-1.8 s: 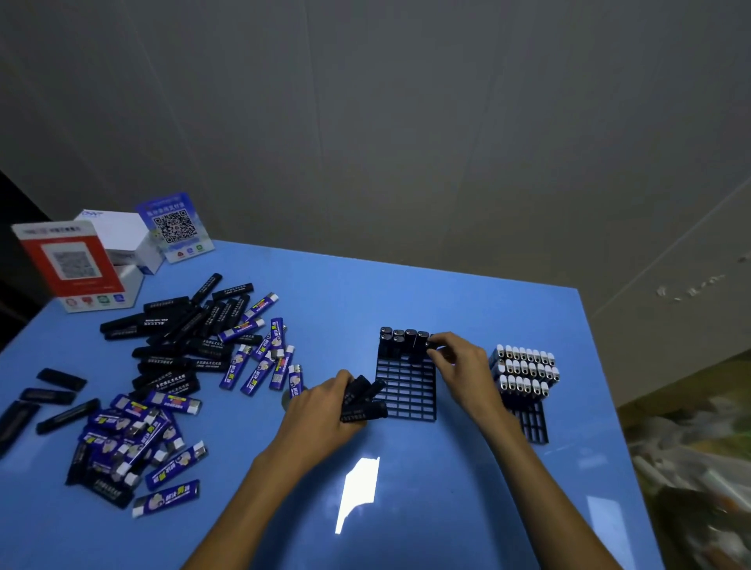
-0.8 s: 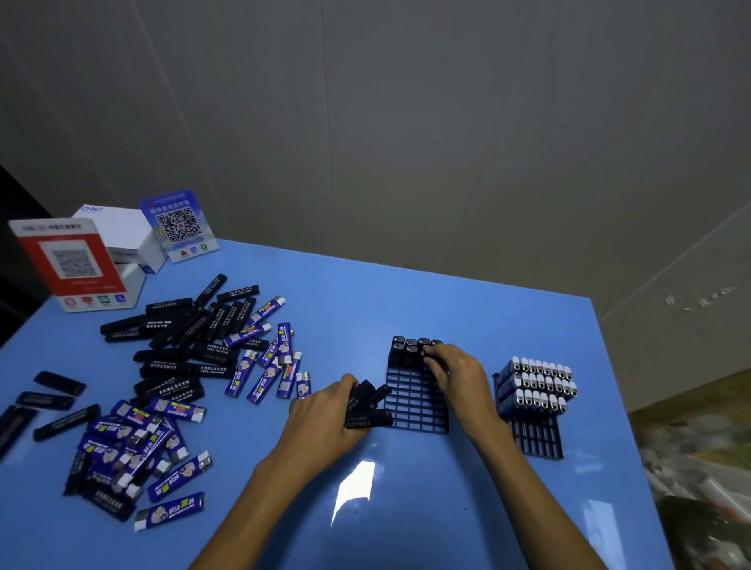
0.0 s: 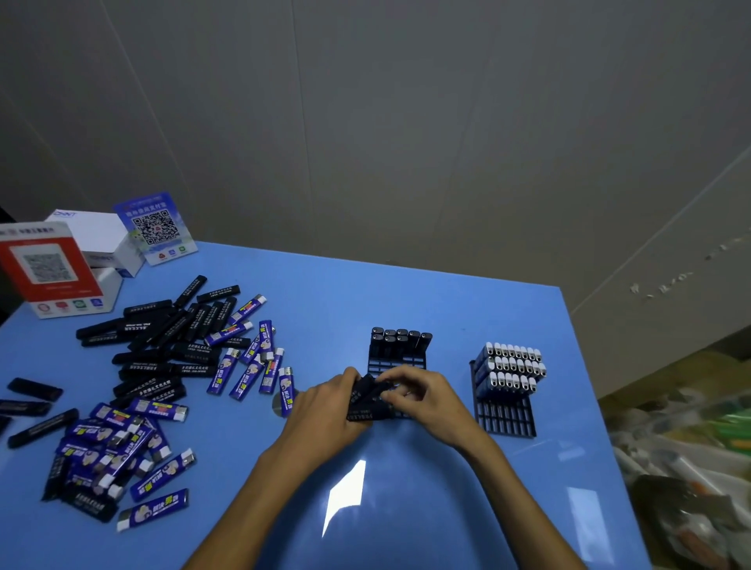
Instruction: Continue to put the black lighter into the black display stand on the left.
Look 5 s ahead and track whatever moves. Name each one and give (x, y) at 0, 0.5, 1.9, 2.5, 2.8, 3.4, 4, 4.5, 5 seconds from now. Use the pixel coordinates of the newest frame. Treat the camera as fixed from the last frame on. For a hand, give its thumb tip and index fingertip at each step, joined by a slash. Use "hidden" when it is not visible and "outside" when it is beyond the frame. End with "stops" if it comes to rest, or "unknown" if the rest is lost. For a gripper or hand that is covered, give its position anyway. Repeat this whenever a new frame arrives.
bunch of black lighters: (366, 400) (372, 403) (358, 400) (356, 394) (355, 395) (360, 393) (365, 399) (362, 389) (351, 391)
black lighter: (378, 389) (382, 393) (421, 366) (415, 345) stops
black lighter: hidden hidden hidden hidden hidden hidden (371, 412) (378, 402) (426, 368)
left hand: (369, 408)/(358, 387) (376, 417)/(367, 396) (357, 408)/(362, 378) (353, 400)/(358, 371) (352, 399)/(357, 370) (356, 396)/(360, 369) (366, 406)/(363, 378) (364, 404)/(364, 375) (351, 400)/(351, 375)
right hand: (385, 395)/(377, 383) (393, 394)/(389, 389) (431, 362)/(430, 355) (420, 349)/(419, 340) (417, 349)/(417, 344) (421, 361)/(424, 347) (384, 412)/(388, 405) (400, 392)/(401, 392) (437, 368)/(439, 365)

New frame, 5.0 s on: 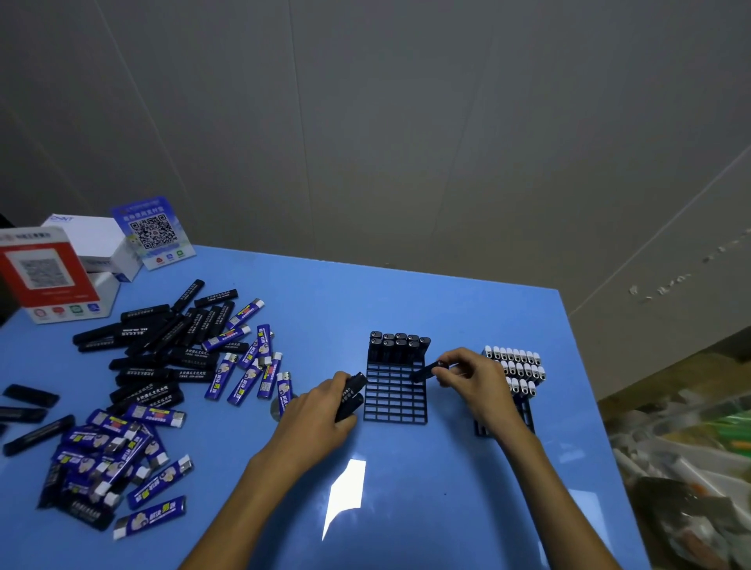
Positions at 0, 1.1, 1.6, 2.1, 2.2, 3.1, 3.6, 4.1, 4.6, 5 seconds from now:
bunch of black lighters: (350, 396) (351, 391) (351, 391) (357, 398) (357, 399) (321, 404) (314, 400) (311, 397) stops
black lighter: (425, 373) (427, 352) stops
black lighter: hidden hidden hidden (363, 393) (363, 395) (383, 391) (386, 374) (378, 355) stops
left hand: (350, 405)/(349, 380) (353, 399)/(354, 375) (353, 400)/(354, 374) (362, 410)/(352, 393) (361, 413)/(350, 396) (321, 407)/(318, 400) (315, 404)/(311, 396) (312, 400)/(310, 391) stops
right hand: (436, 372)/(438, 369) (426, 354)/(425, 347) (414, 360)/(416, 350) (356, 403)/(367, 407) (357, 404)/(366, 408) (401, 380)/(395, 382) (387, 373)/(387, 363) (384, 359)/(382, 349) (380, 355)/(377, 344) (380, 356)/(376, 344)

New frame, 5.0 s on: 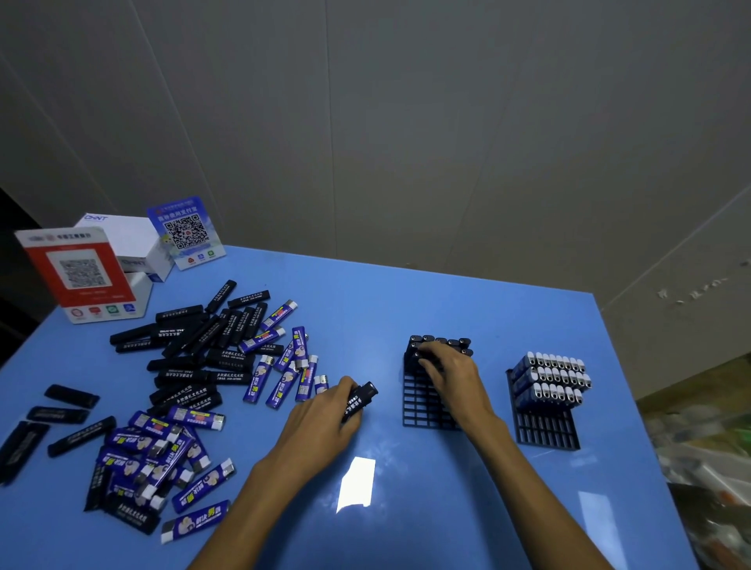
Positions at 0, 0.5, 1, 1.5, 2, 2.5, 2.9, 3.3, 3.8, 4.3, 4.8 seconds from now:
bunch of black lighters: (359, 398) (364, 397) (387, 404) (392, 403) (378, 400) (375, 395) (375, 392) (376, 392) (376, 393) (379, 391) (397, 404)
black lighter: hidden hidden (394, 401) (406, 403) (442, 372) (429, 360) stops
left hand: (358, 401)/(355, 394) (362, 398)/(360, 392) (392, 408)/(386, 400) (393, 407)/(392, 400) (381, 403)/(375, 400) (378, 396)/(373, 393) (378, 394)/(373, 389) (380, 393)/(378, 387) (379, 395)/(376, 391) (383, 394)/(380, 388) (405, 406)/(399, 401)
right hand: (422, 361)/(418, 349) (424, 363)/(423, 345) (403, 399)/(405, 394) (425, 392)/(427, 391) (450, 368)/(454, 360) (438, 358)/(435, 349) (435, 357)/(431, 348) (434, 360)/(431, 348) (432, 363)/(431, 357) (440, 369)/(443, 354) (413, 405)/(412, 393)

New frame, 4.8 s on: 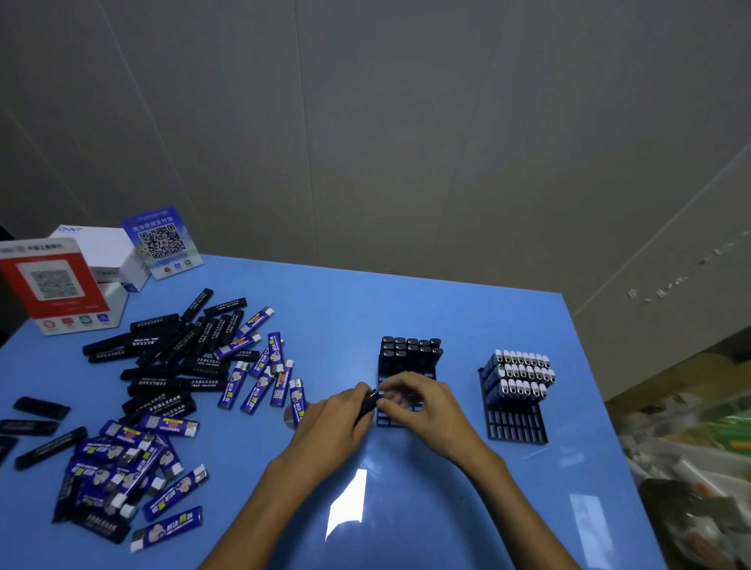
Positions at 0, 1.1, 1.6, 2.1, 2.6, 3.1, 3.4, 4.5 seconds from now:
black lighter: (373, 398) (416, 387) (423, 364) (414, 359) stops
left hand: (374, 405)/(369, 400) (363, 402)/(360, 398) (361, 400)/(359, 395) (360, 403)/(355, 401) (361, 399)/(357, 396) (365, 393)/(360, 390) (380, 397)/(375, 391) (367, 397)/(361, 375)
right hand: (380, 403)/(379, 391) (424, 380)/(428, 380) (431, 371)/(428, 358) (422, 362)/(417, 350) (418, 363)/(414, 354) (418, 364)/(420, 354) (398, 386)/(397, 382) (443, 377)/(444, 374)

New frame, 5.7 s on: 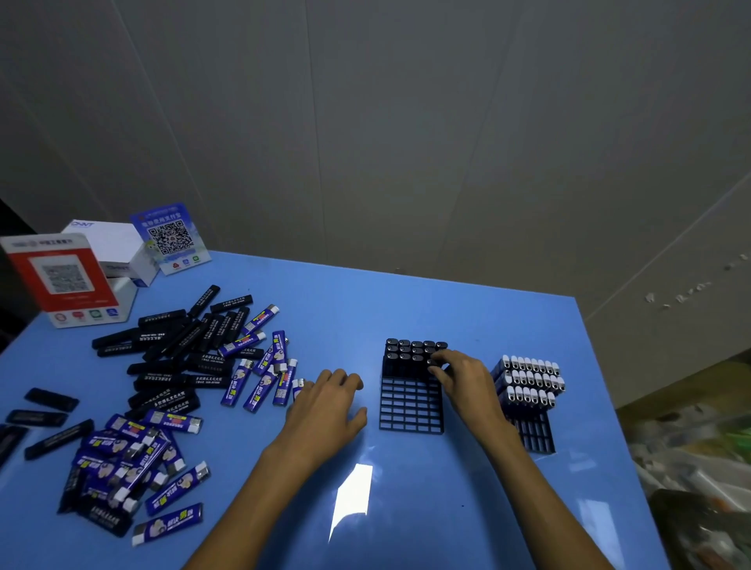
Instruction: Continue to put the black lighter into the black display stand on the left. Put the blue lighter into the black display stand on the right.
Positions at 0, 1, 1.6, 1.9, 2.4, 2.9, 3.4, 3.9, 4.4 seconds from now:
bunch of blue lighters: (268, 375) (268, 375) (268, 375) (268, 375) (268, 375) (273, 376) (287, 372) (289, 373) (270, 385)
left hand: (367, 400)/(364, 377) (316, 452)/(298, 420) (125, 438)/(121, 398) (124, 417)/(132, 375) (234, 392)/(229, 342) (264, 401)/(256, 356) (295, 389)/(272, 333) (271, 374)/(287, 352) (262, 394)/(246, 358)
right hand: (429, 367)/(432, 358) (383, 437)/(387, 391) (200, 418)/(217, 379) (196, 414)/(221, 378) (276, 421)/(297, 396) (302, 405)/(321, 381) (305, 410)/(324, 386) (310, 415)/(327, 392) (301, 416)/(319, 393)

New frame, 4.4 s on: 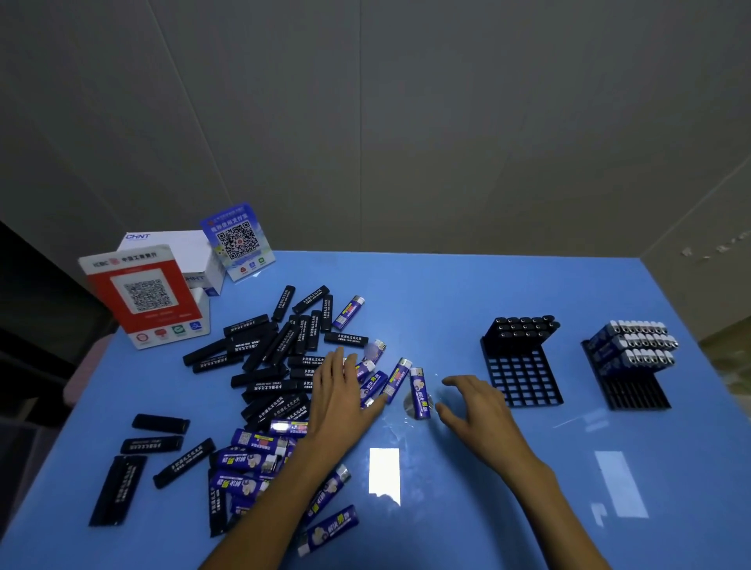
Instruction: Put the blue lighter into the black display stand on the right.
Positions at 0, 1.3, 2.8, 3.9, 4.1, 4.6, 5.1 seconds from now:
bunch of blue lighters: (373, 380) (392, 383) (395, 373) (389, 406) (388, 407) (391, 410) (395, 410)
blue lighter: (419, 393) (402, 392) (418, 369) (432, 377) stops
left hand: (384, 389)/(350, 355) (395, 408)/(377, 354) (406, 392)/(396, 367) (387, 439)/(386, 387) (375, 439)/(385, 384) (379, 436)/(380, 403) (380, 442)/(372, 413)
right hand: (437, 405)/(444, 380) (448, 409)/(453, 385) (448, 405)/(453, 385) (445, 409)/(449, 389) (446, 413)/(450, 391) (449, 418)/(451, 396) (457, 427)/(461, 405)

